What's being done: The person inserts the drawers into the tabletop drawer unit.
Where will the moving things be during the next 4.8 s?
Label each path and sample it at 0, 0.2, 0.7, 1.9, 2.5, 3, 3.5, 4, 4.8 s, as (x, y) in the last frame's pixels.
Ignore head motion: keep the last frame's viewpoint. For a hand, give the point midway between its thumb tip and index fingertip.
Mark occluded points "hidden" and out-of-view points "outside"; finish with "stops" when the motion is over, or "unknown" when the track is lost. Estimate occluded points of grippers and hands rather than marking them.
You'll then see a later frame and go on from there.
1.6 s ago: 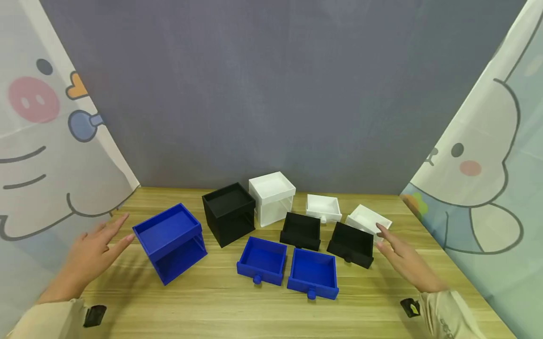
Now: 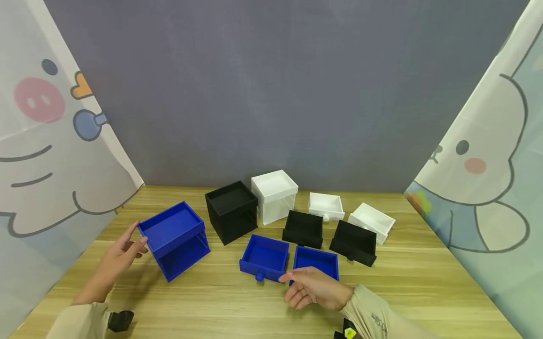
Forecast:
blue drawer with knob: (265, 258) (265, 258) (265, 258) (266, 257) (261, 260) (241, 264) (226, 266) (211, 263) (204, 266)
right hand: (280, 287) (270, 292) (258, 290) (257, 281) (257, 284) (242, 292) (228, 295) (213, 291) (204, 293)

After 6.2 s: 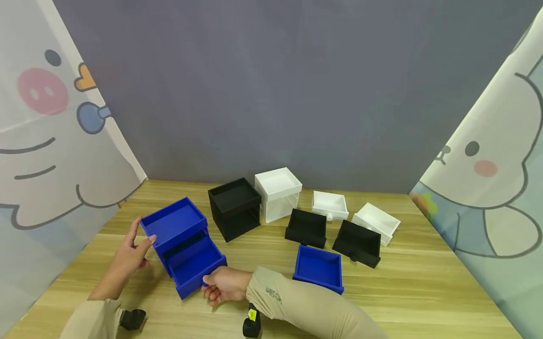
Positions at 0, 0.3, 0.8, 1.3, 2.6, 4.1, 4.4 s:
blue drawer with knob: (196, 266) (195, 265) (195, 264) (195, 263) (189, 257) stops
right hand: (197, 291) (195, 290) (194, 288) (198, 284) (190, 269) (185, 261) (188, 269)

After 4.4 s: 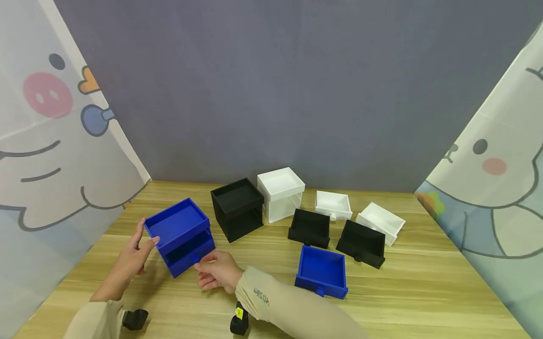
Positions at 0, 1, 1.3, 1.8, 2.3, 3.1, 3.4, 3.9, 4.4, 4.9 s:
blue drawer with knob: (322, 271) (322, 271) (322, 271) (322, 271) (322, 271) (322, 267) (324, 268) (318, 267) (305, 264) (290, 261)
right hand: (191, 270) (251, 296) (279, 305) (314, 315) (322, 315) (322, 298) (324, 296) (322, 293) (310, 290) (297, 286)

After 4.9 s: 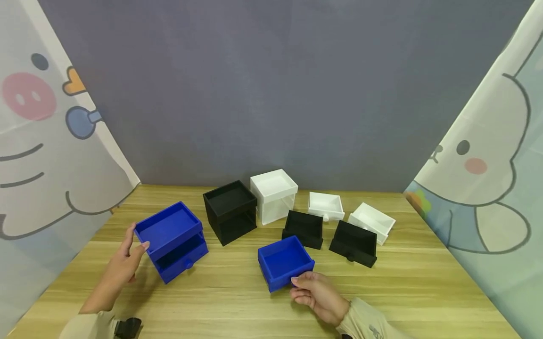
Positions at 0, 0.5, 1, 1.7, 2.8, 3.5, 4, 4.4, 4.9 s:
blue drawer with knob: (285, 263) (268, 258) (241, 267) (212, 269) (192, 266) (189, 263) (187, 260) (183, 258) (182, 256)
right hand: (292, 287) (275, 283) (249, 291) (219, 293) (196, 290) (192, 288) (188, 285) (183, 279) (182, 274)

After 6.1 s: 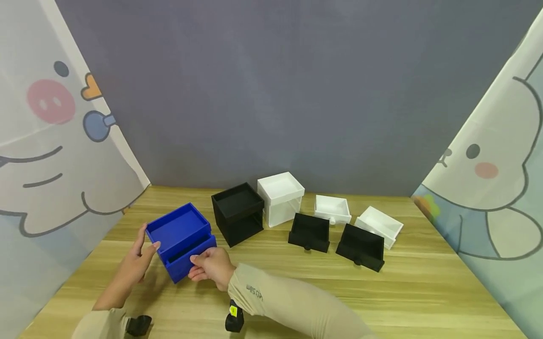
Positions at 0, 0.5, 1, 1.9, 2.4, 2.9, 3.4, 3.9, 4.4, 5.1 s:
left hand: (142, 236) (143, 236) (143, 236) (139, 221) (197, 196) (214, 194) (216, 204) stops
right hand: (184, 267) (184, 264) (183, 261) (268, 254) (308, 258) (323, 257) (316, 257) (307, 254) stops

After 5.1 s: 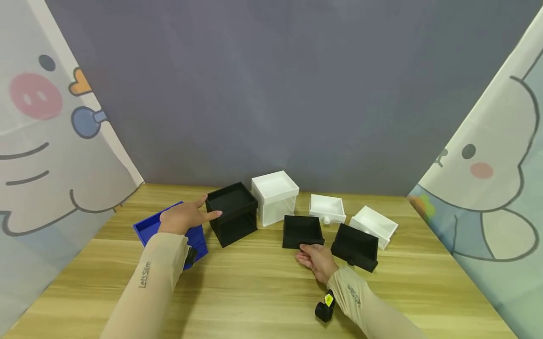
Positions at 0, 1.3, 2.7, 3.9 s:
black drawer with knob: (303, 232) (269, 241) (245, 240) (243, 240)
right hand: (299, 251) (272, 264) (244, 263) (244, 261)

